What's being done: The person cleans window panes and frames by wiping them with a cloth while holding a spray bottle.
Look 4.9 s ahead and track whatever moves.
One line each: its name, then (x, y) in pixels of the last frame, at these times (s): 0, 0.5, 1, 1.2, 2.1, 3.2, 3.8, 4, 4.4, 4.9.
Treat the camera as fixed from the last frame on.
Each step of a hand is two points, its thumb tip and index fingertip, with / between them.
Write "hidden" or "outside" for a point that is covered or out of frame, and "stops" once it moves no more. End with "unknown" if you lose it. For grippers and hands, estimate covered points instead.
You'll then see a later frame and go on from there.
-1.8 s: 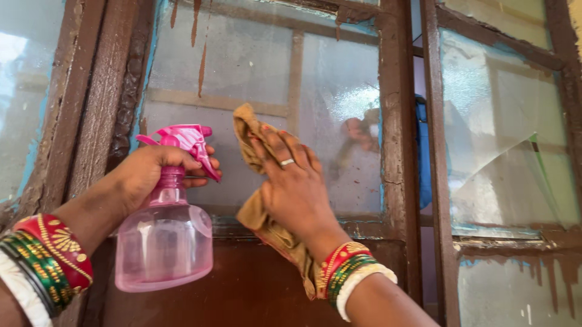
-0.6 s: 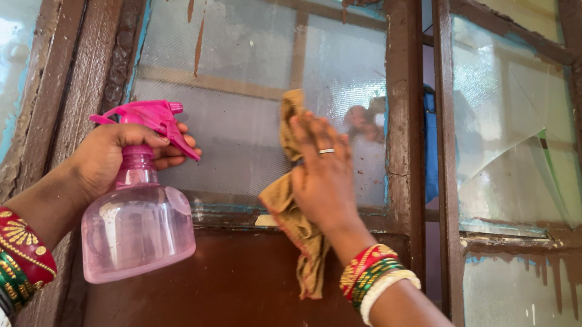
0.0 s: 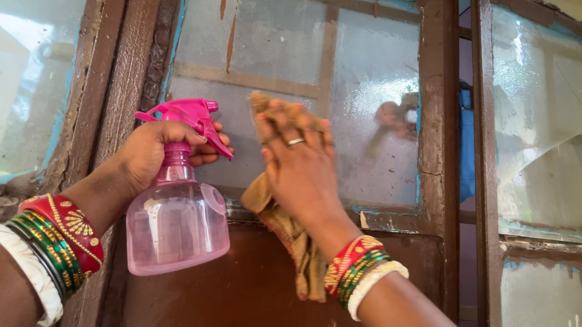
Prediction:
pink spray bottle: (177, 202) (175, 201) (178, 203) (175, 206) (168, 214) (164, 211) (169, 212) (170, 212) (178, 210) (188, 217)
tan cloth: (277, 198) (372, 195) (297, 205) (308, 207) (325, 168) (312, 167) (343, 208) (364, 194) (308, 176) (351, 204)
left hand: (193, 136)/(216, 129) (191, 136)/(213, 129) (193, 138)/(215, 131) (195, 141)/(216, 133) (196, 148)/(218, 140) (188, 142)/(213, 137) (189, 144)/(211, 139) (190, 144)/(211, 138) (195, 143)/(216, 137) (210, 156)/(220, 139)
right hand: (270, 153)/(269, 115) (372, 150)/(371, 119) (294, 163)/(289, 126) (305, 162)/(293, 127) (329, 117)/(331, 83) (314, 117)/(313, 84) (339, 163)/(329, 132) (365, 149)/(360, 120) (311, 131)/(309, 98) (350, 160)/(342, 130)

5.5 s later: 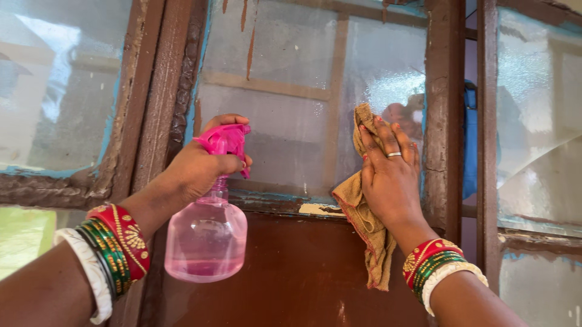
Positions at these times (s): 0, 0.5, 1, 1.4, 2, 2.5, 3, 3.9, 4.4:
pink spray bottle: (208, 216) (214, 215) (212, 214) (214, 213) (205, 215) (202, 218) (199, 219) (201, 223) (192, 230)
tan cloth: (366, 198) (335, 178) (337, 199) (355, 167) (347, 203) (333, 170) (338, 205) (269, 190) (375, 198)
left hand: (237, 166)/(245, 122) (235, 163)/(242, 124) (232, 164)/(237, 123) (231, 161)/(238, 123) (226, 162)/(232, 125) (227, 163)/(233, 126) (222, 163)/(230, 129) (223, 166)/(230, 129) (214, 174)/(223, 138)
right hand: (368, 158)/(363, 129) (337, 137)/(338, 103) (332, 159)/(320, 130) (356, 125)/(354, 95) (337, 165)/(325, 134) (333, 126)/(331, 95) (330, 167)/(320, 133) (266, 153)/(255, 123) (376, 159)/(374, 129)

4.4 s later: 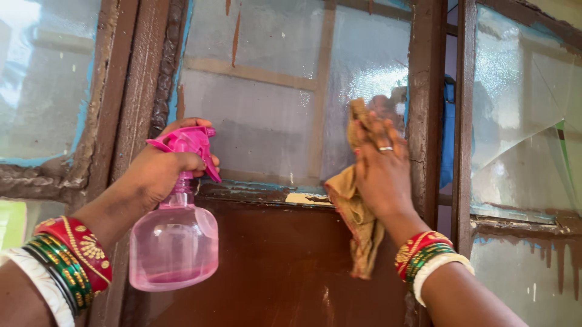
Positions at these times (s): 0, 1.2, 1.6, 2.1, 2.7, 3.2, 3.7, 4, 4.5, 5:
pink spray bottle: (176, 221) (180, 200) (175, 201) (177, 201) (173, 200) (175, 198) (177, 200) (179, 201) (187, 202) (186, 205)
tan cloth: (358, 189) (337, 168) (271, 182) (344, 184) (281, 189) (369, 187) (255, 176) (286, 182) (349, 185) (261, 205)
left hand: (198, 164)/(207, 128) (203, 143)/(212, 109) (200, 141)/(207, 109) (199, 143)/(206, 109) (194, 141)/(203, 109) (194, 140)/(204, 107) (196, 144)/(203, 109) (199, 144)/(207, 109) (202, 146)/(211, 112) (205, 148)/(210, 110)
right hand: (360, 151)/(359, 121) (345, 128)/(346, 97) (269, 153)/(256, 117) (348, 146)/(361, 112) (276, 153)/(268, 120) (374, 153)/(380, 118) (259, 146)/(254, 110) (285, 144)/(278, 110) (360, 151)/(371, 123) (267, 170)/(256, 134)

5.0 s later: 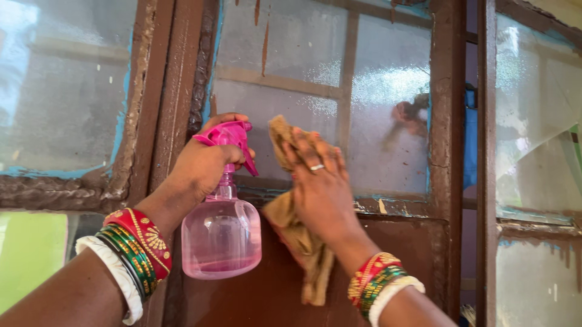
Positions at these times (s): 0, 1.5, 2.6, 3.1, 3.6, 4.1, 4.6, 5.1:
pink spray bottle: (222, 213) (221, 221) outside outside outside outside outside outside
tan cloth: (296, 211) (398, 236) (378, 319) (315, 316) outside (305, 324) outside outside
left hand: (239, 156)/(243, 118) (236, 167)/(243, 131) (255, 286)/(253, 232) (241, 324)/(242, 269) outside/(235, 283) outside/(218, 301) outside/(205, 320) outside/(285, 311)
right hand: (299, 176)/(289, 141) (405, 200)/(404, 169) (381, 288)/(384, 254) (311, 275)/(321, 242) (339, 311)/(333, 272) (312, 287)/(317, 249) outside/(219, 308) outside/(330, 304)

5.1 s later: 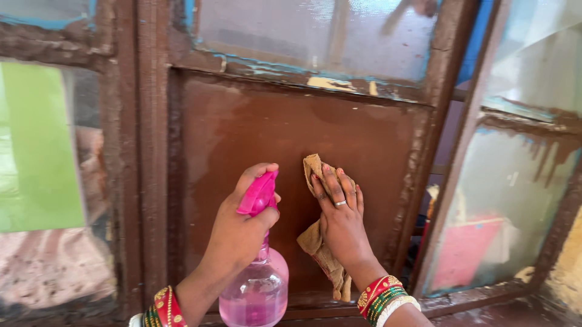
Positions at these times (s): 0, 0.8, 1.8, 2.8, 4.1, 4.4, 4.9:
pink spray bottle: (256, 265) (485, 260) (519, 209) (500, 136) (487, 135) (490, 135) (492, 135)
tan cloth: (323, 229) (475, 225) (510, 167) (536, 110) (559, 123) stops
brown window shutter with cracked glass: (532, 77) outside (573, 67) (528, 54) stops
left hand: (273, 213)/(274, 171) (481, 220)/(480, 177) (521, 182)/(520, 142) (528, 88)/(528, 57) (512, 86)/(516, 54) stops
right hand: (327, 209)/(315, 176) (479, 208)/(473, 172) (505, 149)/(520, 117) (555, 78)/(567, 48) (578, 94)/outside (578, 94)/outside (578, 95)/outside

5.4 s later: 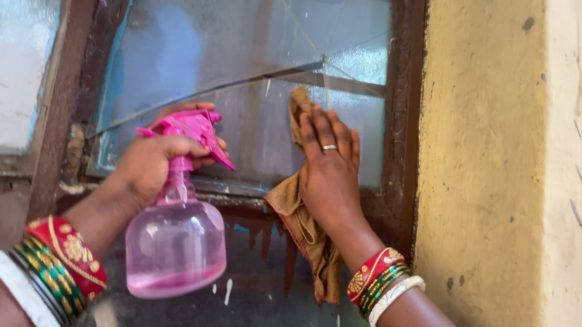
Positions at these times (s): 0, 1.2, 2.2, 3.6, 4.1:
pink spray bottle: (176, 220) (176, 219) (182, 217) (176, 271) outside
tan cloth: (304, 197) (323, 214) (302, 211) (302, 285) (274, 301)
left hand: (200, 148)/(209, 111) (198, 149)/(208, 112) (200, 151)/(209, 112) (188, 200)/(186, 146) (181, 301)/(183, 239)
right hand: (313, 156)/(309, 112) (330, 174)/(325, 131) (311, 178)/(303, 133) (310, 248)/(316, 202) (286, 268)/(297, 221)

